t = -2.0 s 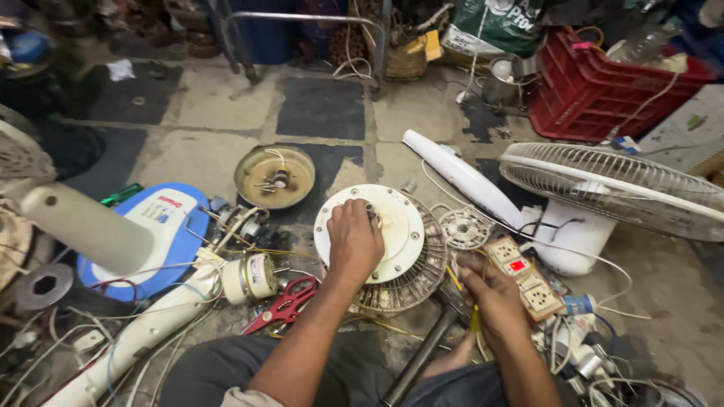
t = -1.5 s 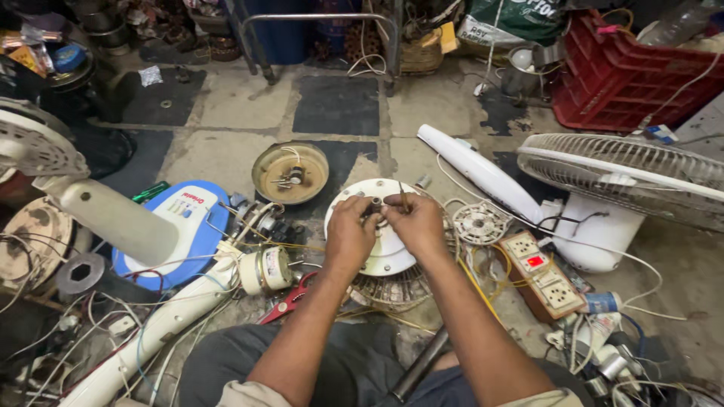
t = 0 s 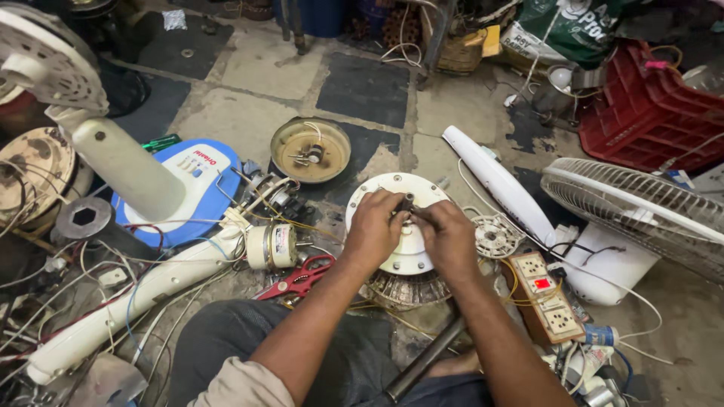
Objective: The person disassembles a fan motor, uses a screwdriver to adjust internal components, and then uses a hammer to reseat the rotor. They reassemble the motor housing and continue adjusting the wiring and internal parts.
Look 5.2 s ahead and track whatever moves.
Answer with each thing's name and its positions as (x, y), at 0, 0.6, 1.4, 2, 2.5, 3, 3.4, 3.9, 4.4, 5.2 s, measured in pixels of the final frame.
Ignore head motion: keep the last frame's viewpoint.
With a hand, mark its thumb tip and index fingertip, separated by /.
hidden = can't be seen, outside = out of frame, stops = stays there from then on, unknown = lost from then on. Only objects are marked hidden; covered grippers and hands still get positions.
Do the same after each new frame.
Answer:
yellow-handled screwdriver: (423, 215) (407, 200) (410, 234) (375, 225) (420, 205) (457, 259) (520, 310) (518, 289) stops
left hand: (404, 215)/(403, 197) (399, 216)/(401, 195) (405, 219)/(406, 199) (403, 217)/(405, 197) (401, 217)/(405, 196) (414, 216)/(409, 195) (414, 215)/(411, 198) (414, 218)/(411, 205) (415, 215)/(414, 196) (402, 195)/(387, 201)
right hand: (417, 220)/(419, 213) (409, 211)/(415, 204) (417, 217)/(421, 211) (413, 223)/(414, 215) (411, 213)/(416, 212) (454, 211)/(447, 213) (507, 269)/(500, 266) (467, 245)/(470, 238) (440, 213)/(456, 213) (427, 205)/(438, 211)

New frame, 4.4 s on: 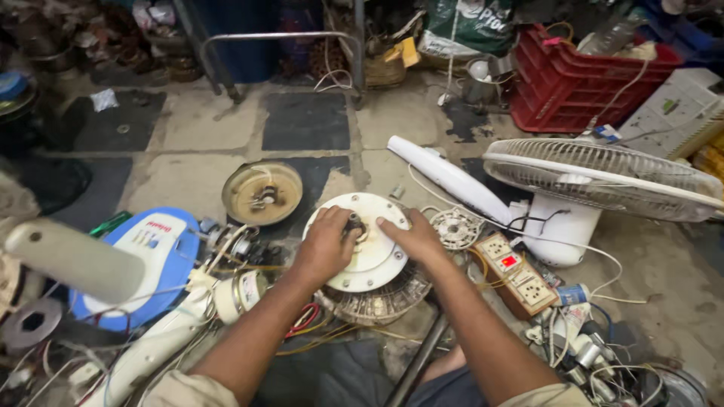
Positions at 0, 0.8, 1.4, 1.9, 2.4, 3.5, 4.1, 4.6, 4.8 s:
white round motor cover: (359, 241) (357, 237) (361, 249) (354, 254) (350, 250) (339, 249) (342, 244) (337, 244) (336, 246)
yellow-handled screwdriver: (408, 282) (408, 282) (408, 282) (403, 332) (393, 335) stops
metal-handled hammer: (423, 355) (423, 355) (423, 355) (423, 355) (425, 347) (426, 291) (370, 227) (354, 227) (347, 221)
left hand: (357, 231)/(351, 213) (340, 215)/(332, 224) (324, 217)/(320, 219) (347, 207)/(336, 208) (346, 214)/(341, 201) (290, 228)/(309, 219) (286, 229)/(287, 230) stops
right hand: (382, 222)/(399, 217) (365, 218)/(383, 220) (393, 226)/(379, 237) (416, 296)/(410, 289) (429, 316)/(449, 318) (418, 300)/(428, 291) (388, 251)/(405, 219) (375, 252)/(391, 219) (372, 246)/(391, 212)

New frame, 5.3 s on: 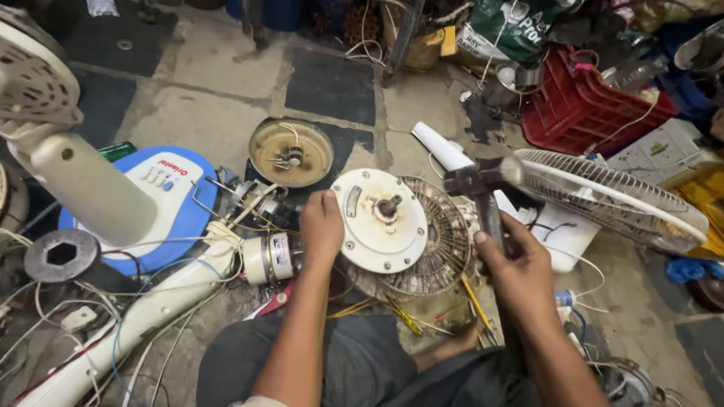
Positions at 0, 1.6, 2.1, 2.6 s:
white round motor cover: (378, 220) (542, 225) (399, 404) (407, 381)
metal-handled hammer: (490, 220) (471, 272) stops
left hand: (328, 191)/(330, 193) (328, 208)/(334, 199) (337, 213)/(335, 205) (352, 220)/(341, 203)
right hand: (478, 240)/(492, 215) (609, 234)/(592, 207) outside (387, 389)/(388, 377)

